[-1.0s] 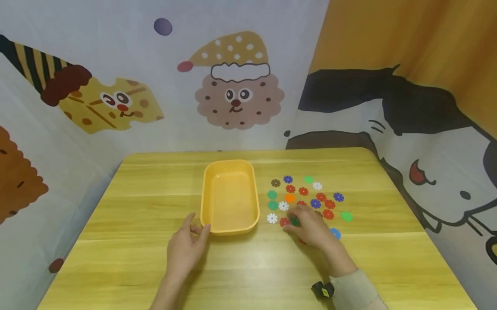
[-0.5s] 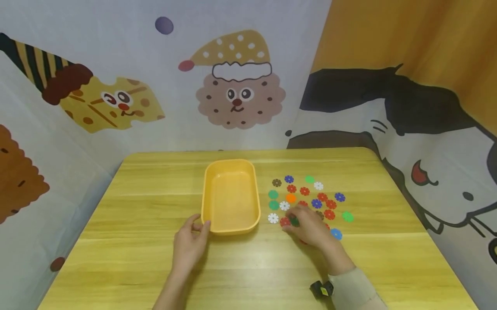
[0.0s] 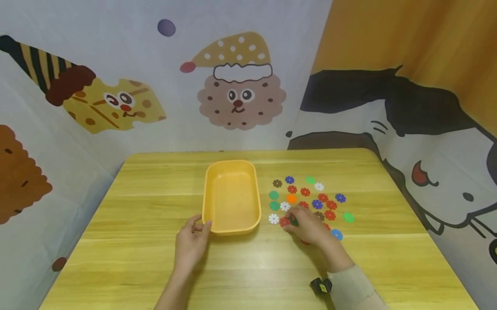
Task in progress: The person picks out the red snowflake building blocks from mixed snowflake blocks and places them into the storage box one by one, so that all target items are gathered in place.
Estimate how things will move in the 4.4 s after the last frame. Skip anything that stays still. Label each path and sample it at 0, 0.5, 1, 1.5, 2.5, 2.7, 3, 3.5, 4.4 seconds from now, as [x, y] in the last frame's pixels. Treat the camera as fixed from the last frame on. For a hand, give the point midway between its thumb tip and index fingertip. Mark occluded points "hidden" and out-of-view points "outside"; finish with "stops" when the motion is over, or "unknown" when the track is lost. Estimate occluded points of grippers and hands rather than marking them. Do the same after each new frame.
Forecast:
red snowflake block: [285, 222] [285, 223] [286, 222] [286, 223] [275, 197] [270, 192] [264, 189] [252, 184] [239, 181]
right hand: [286, 226] [287, 227] [285, 226] [284, 227] [274, 199] [269, 194] [262, 192] [250, 187] [237, 183]

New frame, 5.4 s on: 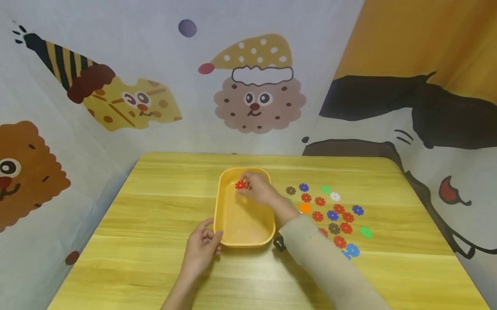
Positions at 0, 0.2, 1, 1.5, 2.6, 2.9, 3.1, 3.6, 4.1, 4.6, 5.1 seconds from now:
right hand: [239, 187] [236, 188] [238, 185] [247, 188] [302, 189] [307, 193] [307, 195] [306, 196] [307, 196] [306, 194] [302, 191]

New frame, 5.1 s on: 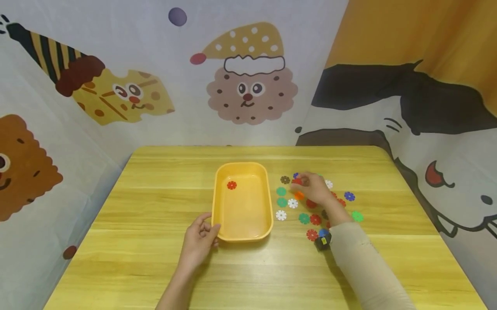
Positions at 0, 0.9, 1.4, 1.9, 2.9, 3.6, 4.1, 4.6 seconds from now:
red snowflake block: [297, 182] [273, 178] [260, 180] [251, 181] [235, 187] [234, 194] stops
right hand: [296, 181] [271, 179] [258, 182] [249, 183] [232, 189] [232, 180] [242, 180] [253, 181]

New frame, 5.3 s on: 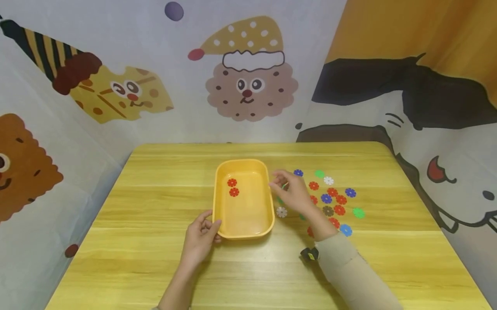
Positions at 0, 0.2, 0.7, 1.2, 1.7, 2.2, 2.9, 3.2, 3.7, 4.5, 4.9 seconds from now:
red snowflake block: [313, 200] [313, 200] [313, 200] [313, 200] [313, 200] [313, 200] [312, 197] [312, 198] [303, 193] [283, 188] [268, 187]
right hand: [271, 180] [274, 182] [284, 186] [295, 187] [307, 190] [312, 201] [310, 199] [309, 202] [301, 196] [280, 191] [267, 188]

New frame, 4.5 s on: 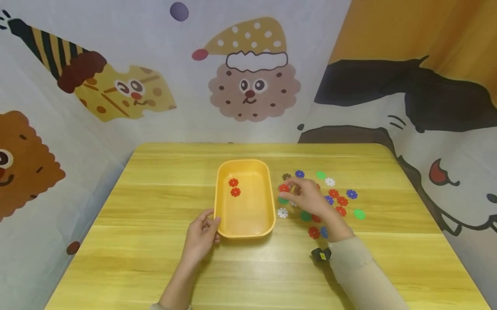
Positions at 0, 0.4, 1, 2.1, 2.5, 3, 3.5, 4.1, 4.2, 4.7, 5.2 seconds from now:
red snowflake block: [284, 189] [270, 187] [252, 187] [236, 199] stops
right hand: [282, 192] [269, 189] [250, 189] [234, 203] [233, 203] [237, 192] [253, 191] [269, 192] [272, 192] [284, 195] [296, 198]

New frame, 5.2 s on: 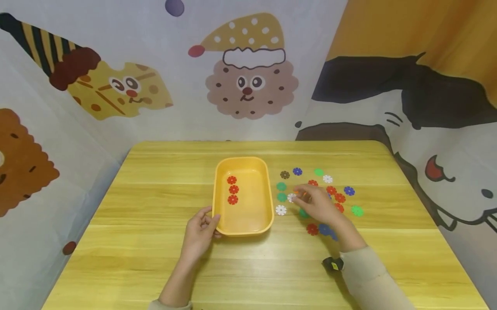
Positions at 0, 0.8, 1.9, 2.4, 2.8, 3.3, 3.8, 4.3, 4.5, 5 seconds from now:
red snowflake block: [315, 214] [315, 214] [316, 213] [315, 212] [315, 210] [307, 201] [294, 196] [285, 194] [281, 194] [270, 193]
right hand: [294, 196] [309, 205] [318, 216] [315, 215] [314, 213] [306, 203] [294, 198] [283, 197] [279, 197] [269, 196]

